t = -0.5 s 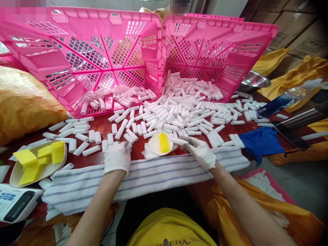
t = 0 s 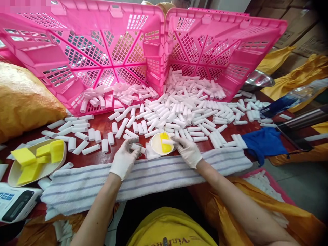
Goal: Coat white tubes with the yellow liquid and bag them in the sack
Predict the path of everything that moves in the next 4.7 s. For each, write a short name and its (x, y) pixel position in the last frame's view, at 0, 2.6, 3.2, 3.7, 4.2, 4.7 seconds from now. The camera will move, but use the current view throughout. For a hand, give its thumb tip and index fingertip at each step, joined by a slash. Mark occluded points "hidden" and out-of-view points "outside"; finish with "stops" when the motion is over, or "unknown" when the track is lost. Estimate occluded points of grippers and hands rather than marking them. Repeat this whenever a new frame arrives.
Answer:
white tube: hidden (200, 142) (169, 141) (168, 148) (173, 151) (180, 163)
white tube: hidden hidden (140, 152) (140, 151) (149, 156) (166, 163)
left hand: (142, 147)/(137, 141) (138, 148)/(137, 143) (143, 154)/(142, 148) (144, 151)/(141, 148) (155, 157)/(148, 152) (161, 161)/(161, 167)
right hand: (175, 144)/(171, 138) (195, 142)/(196, 140) (176, 144)/(172, 140) (173, 150)/(170, 144) (178, 151)/(177, 148) (183, 162)/(183, 159)

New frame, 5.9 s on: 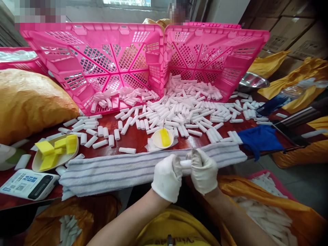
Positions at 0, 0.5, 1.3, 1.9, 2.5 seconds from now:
white tube: (127, 150) (127, 150) (146, 144) (148, 141) (148, 141)
white tube: hidden hidden (169, 132) (167, 137) (169, 141)
left hand: (178, 158)/(181, 165) (101, 145)/(101, 139) (146, 144)/(145, 142) (150, 140)/(149, 139) (150, 141)/(149, 139)

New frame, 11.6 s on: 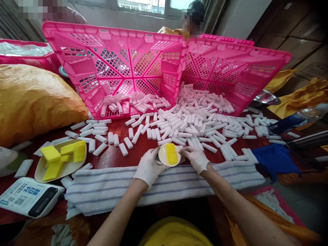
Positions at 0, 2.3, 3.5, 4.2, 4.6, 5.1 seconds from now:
thin stirring stick: hidden (182, 151) (178, 158) (173, 140) (176, 153) (178, 144)

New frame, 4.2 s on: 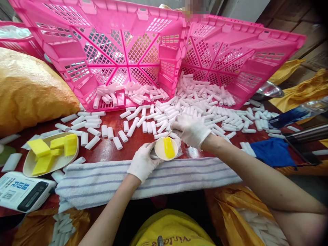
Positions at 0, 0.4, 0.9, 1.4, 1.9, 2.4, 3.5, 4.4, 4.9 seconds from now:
thin stirring stick: (170, 133) (173, 147) (175, 138) (175, 138) (177, 138) (174, 133) hidden (170, 133) (170, 133)
white tube: hidden hidden hidden hidden hidden hidden hidden (187, 145) (174, 147)
left hand: (164, 159)/(158, 142) (164, 158)/(158, 142) (164, 158)/(158, 142) (164, 159)/(158, 142) (164, 159)/(158, 142) (164, 158)/(158, 142) (163, 159)/(158, 142) (164, 158)/(159, 142) (152, 155)/(155, 141)
right hand: (174, 129)/(175, 131) (179, 142)/(178, 145) (178, 135)/(179, 138) (179, 135)/(179, 138) (181, 136)/(180, 138) (180, 129)/(180, 132) unknown

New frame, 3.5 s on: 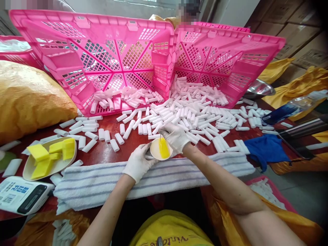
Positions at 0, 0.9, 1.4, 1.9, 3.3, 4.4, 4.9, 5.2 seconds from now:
white tube: hidden (182, 144) (168, 147) (167, 150) (174, 149) (184, 166) hidden hidden
white tube: (114, 145) (114, 145) (114, 145) (115, 147) (156, 150) (179, 166) hidden hidden
white tube: hidden hidden hidden hidden (120, 138) (120, 138) (125, 132) (131, 137)
left hand: (158, 159)/(153, 143) (158, 158)/(153, 143) (147, 156)/(150, 142) (110, 151)/(119, 142) (155, 152)/(152, 145) (178, 158)/(179, 167) (126, 137)/(129, 132) (132, 142)/(133, 140)

